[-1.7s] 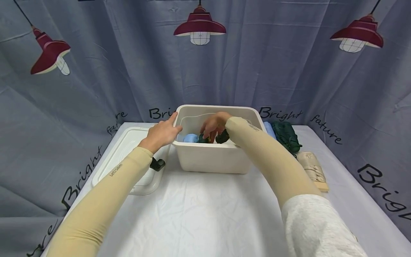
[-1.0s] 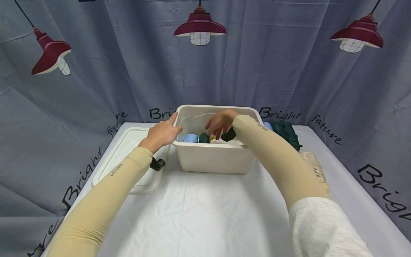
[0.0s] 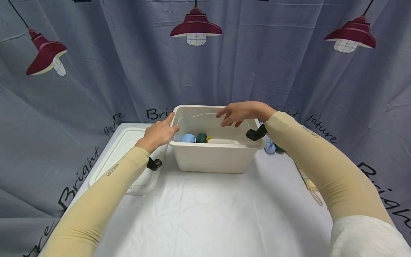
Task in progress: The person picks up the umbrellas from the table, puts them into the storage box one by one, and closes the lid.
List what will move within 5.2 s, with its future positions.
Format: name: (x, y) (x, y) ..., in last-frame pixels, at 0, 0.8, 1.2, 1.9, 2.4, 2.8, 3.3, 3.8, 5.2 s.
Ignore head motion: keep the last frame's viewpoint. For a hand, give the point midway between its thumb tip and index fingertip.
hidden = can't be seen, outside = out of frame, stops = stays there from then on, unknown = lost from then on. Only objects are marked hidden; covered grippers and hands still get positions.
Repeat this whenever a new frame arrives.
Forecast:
beige folded umbrella: (306, 178) (306, 178) (306, 178) (306, 178) (306, 178) (306, 178) (306, 178) (306, 178) (308, 169)
right hand: (224, 122) (252, 116) (268, 117) (283, 125) (294, 132) (299, 137) (303, 144) (308, 151) (307, 161)

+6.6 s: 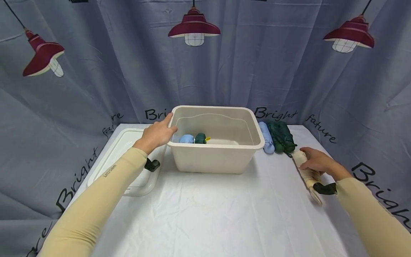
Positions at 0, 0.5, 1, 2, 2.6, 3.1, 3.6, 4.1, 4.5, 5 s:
beige folded umbrella: (306, 168) (305, 164) (301, 156) (290, 140) (279, 128) (266, 120) (253, 115) (240, 118) (230, 124) (222, 130)
right hand: (307, 159) (305, 155) (302, 146) (289, 128) (277, 115) (263, 107) (249, 104) (237, 106) (227, 114) (219, 122)

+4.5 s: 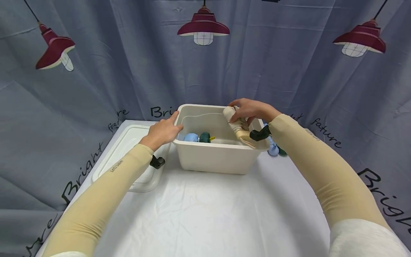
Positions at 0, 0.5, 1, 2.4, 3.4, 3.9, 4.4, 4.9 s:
beige folded umbrella: (237, 124) (228, 130) (222, 135) (216, 140) stops
right hand: (234, 114) (225, 122) (221, 130) (218, 140) (216, 138) (216, 137) (217, 131) (220, 124)

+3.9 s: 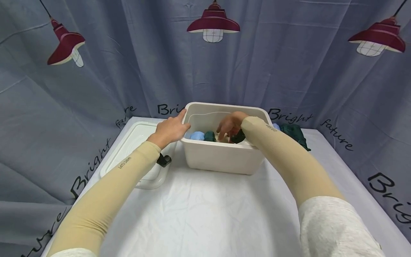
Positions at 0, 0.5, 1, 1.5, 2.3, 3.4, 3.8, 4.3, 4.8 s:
right hand: (223, 136) (225, 131) (229, 124) (241, 120) (267, 112) (295, 118) (301, 122) (306, 128) (307, 133)

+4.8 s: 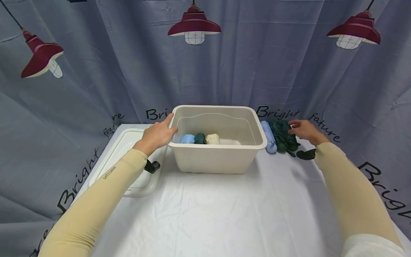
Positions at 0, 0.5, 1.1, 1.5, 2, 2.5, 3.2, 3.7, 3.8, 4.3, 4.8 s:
dark green folded umbrella: (288, 137) (288, 137) (288, 137) (288, 138) (289, 139) (290, 140) (294, 146) stops
right hand: (294, 128) (291, 131) (288, 133) (289, 136) (291, 134) (294, 138) (301, 141) (297, 137) stops

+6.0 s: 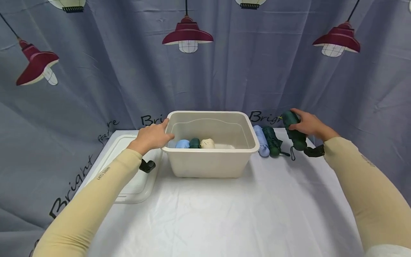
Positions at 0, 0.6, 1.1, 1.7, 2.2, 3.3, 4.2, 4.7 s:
dark green folded umbrella: (294, 130) (278, 123) (268, 117) (257, 116) (246, 119) (230, 131) (225, 139) (221, 142)
right hand: (295, 118) (277, 108) (268, 103) (256, 102) (244, 105) (226, 122) (224, 137) (222, 142)

